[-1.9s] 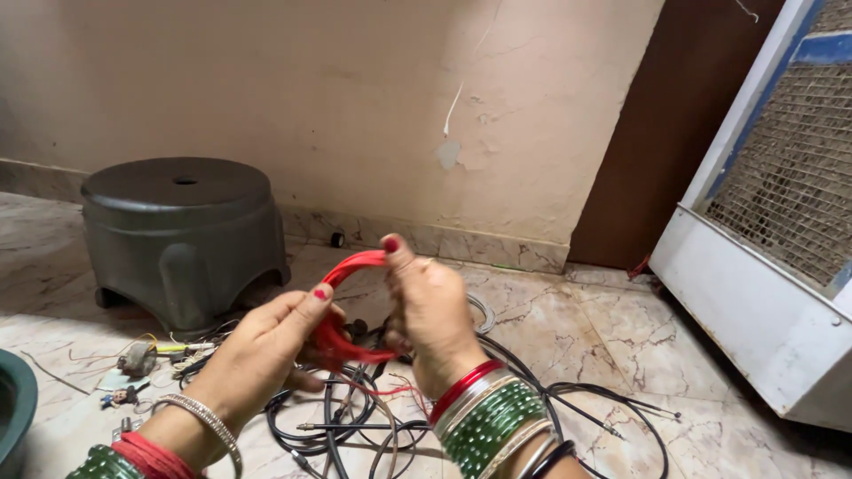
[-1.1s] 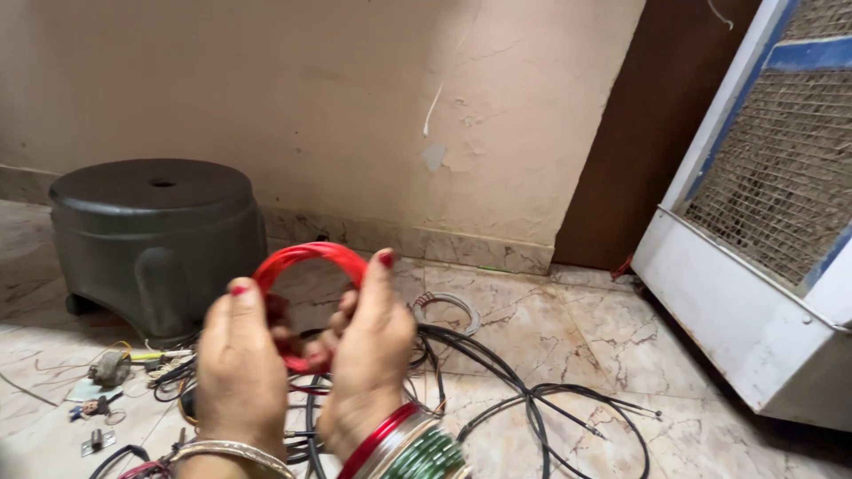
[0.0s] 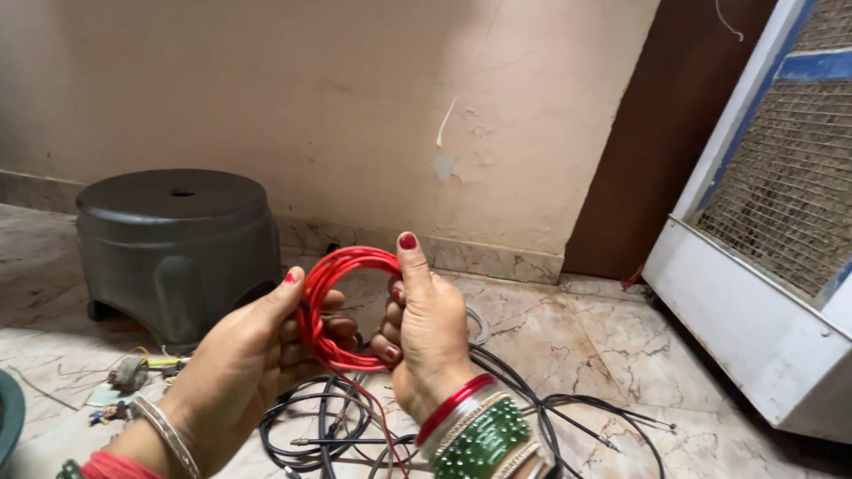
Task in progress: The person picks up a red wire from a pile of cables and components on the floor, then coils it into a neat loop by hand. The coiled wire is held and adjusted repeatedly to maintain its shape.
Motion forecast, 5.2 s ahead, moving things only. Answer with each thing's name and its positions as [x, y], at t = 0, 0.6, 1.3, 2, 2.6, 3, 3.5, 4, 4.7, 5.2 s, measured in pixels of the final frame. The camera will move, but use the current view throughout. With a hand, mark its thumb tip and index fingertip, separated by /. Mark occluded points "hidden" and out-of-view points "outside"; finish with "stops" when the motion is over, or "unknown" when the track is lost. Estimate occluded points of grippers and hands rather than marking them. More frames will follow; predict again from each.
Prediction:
red wire coil: [355, 309] [315, 325] [307, 351] [301, 334] [313, 389] [321, 374] [335, 331] [314, 365] [368, 332] [329, 369]
left hand: [292, 267]/[335, 298] [262, 267]/[286, 298] [296, 281]/[290, 292] [223, 269]/[271, 311] [325, 298]/[314, 305] [309, 287]/[317, 309] [269, 265]/[320, 305] [310, 280]/[312, 318] [326, 286]/[347, 319] [333, 297]/[331, 313]
right hand: [417, 235]/[414, 293] [400, 259]/[343, 306] [337, 268]/[322, 326] [373, 266]/[341, 319] [354, 256]/[318, 370] [327, 274]/[330, 355] [404, 247]/[391, 317] [365, 251]/[328, 328] [444, 259]/[407, 307] [379, 248]/[353, 331]

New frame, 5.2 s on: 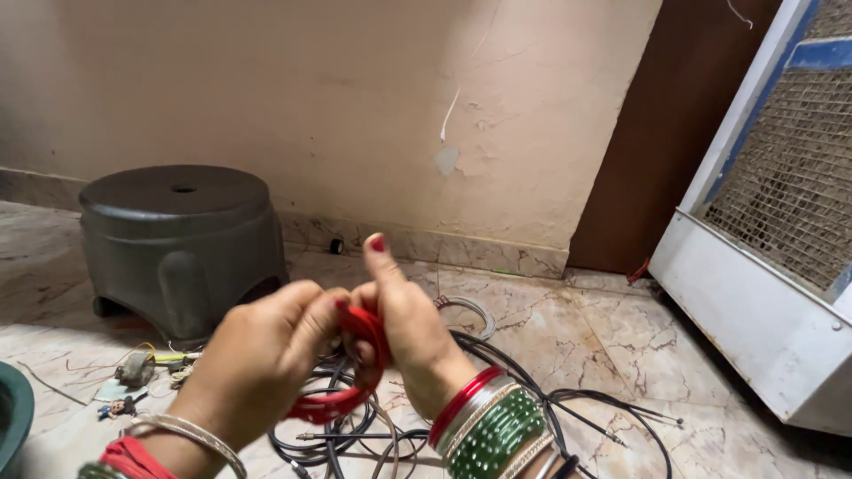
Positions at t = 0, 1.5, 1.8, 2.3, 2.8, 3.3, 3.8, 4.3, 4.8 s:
red wire coil: [333, 362] [329, 321] [328, 364] [323, 360] [319, 314] [318, 354] [329, 342] [352, 321] [296, 324]
left hand: [336, 290]/[335, 306] [283, 272]/[299, 285] [321, 308]/[315, 300] [316, 296]/[319, 296] [265, 264]/[299, 288] [306, 288]/[306, 306] [295, 278]/[314, 304] [280, 285]/[326, 302] [249, 252]/[278, 280]
right hand: [382, 241]/[357, 324] [418, 278]/[364, 320] [371, 236]/[343, 328] [330, 270]/[340, 324] [370, 251]/[359, 289] [380, 229]/[323, 316] [367, 258]/[367, 314] [419, 261]/[399, 306] [393, 247]/[325, 289]

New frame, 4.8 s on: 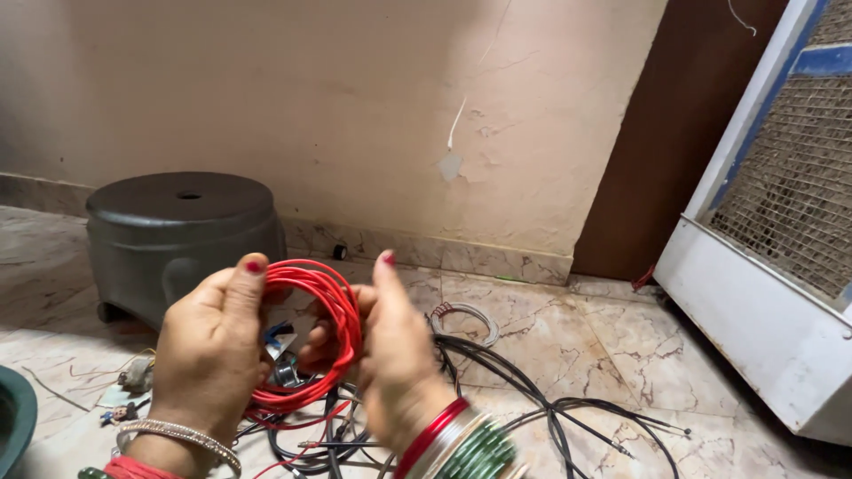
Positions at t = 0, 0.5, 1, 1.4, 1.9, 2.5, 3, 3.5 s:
red wire coil: [298, 335] [300, 359] [339, 329] [290, 344] [307, 370] [350, 348] [387, 312] [314, 329]
left hand: [252, 264]/[281, 292] [290, 280]/[297, 308] [273, 276]/[315, 306] [225, 274]/[262, 312] [296, 278]/[303, 302] [314, 288]/[305, 297] [304, 298]/[305, 308] [247, 299]/[275, 300]
right hand: [396, 258]/[327, 300] [341, 282]/[303, 337] [395, 260]/[377, 302] [359, 281]/[317, 329] [343, 270]/[307, 343] [371, 271]/[367, 311] [441, 246]/[423, 281] [392, 283]/[344, 317]

